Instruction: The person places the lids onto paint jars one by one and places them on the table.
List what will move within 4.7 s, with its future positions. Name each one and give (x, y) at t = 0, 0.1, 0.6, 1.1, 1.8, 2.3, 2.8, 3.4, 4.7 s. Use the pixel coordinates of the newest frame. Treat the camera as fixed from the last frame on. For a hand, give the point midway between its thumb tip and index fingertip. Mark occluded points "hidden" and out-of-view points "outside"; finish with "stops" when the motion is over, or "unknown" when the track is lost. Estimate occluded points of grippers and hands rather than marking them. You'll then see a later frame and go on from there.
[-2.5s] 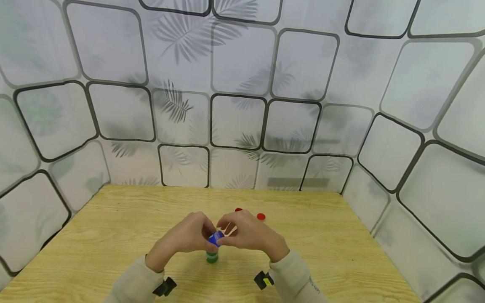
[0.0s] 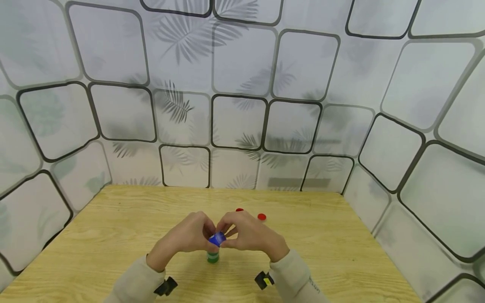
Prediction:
blue paint jar: (215, 241) (215, 241) (216, 241) (215, 240) (215, 239) (216, 240) (212, 233) (200, 223) (195, 220)
blue jar lid: (220, 237) (220, 237) (219, 237) (220, 236) (218, 235) (220, 237) (216, 229) (203, 221) (196, 217)
left hand: (218, 246) (218, 246) (219, 247) (218, 246) (218, 245) (220, 246) (216, 239) (201, 228) (194, 221)
right hand: (219, 240) (219, 240) (219, 240) (218, 237) (217, 239) (219, 238) (217, 230) (224, 225) (227, 223)

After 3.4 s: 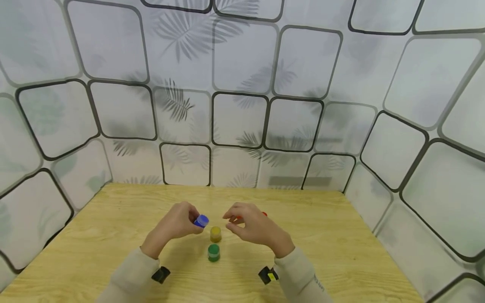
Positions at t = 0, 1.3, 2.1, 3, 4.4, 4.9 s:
red paint jar: (239, 217) (239, 217) (239, 217) (239, 217) hidden (250, 214)
left hand: (202, 227) (194, 220) (197, 213) (239, 209) (245, 213) (246, 219)
right hand: (224, 224) (228, 221) (240, 214) (247, 208) (251, 207) (256, 203)

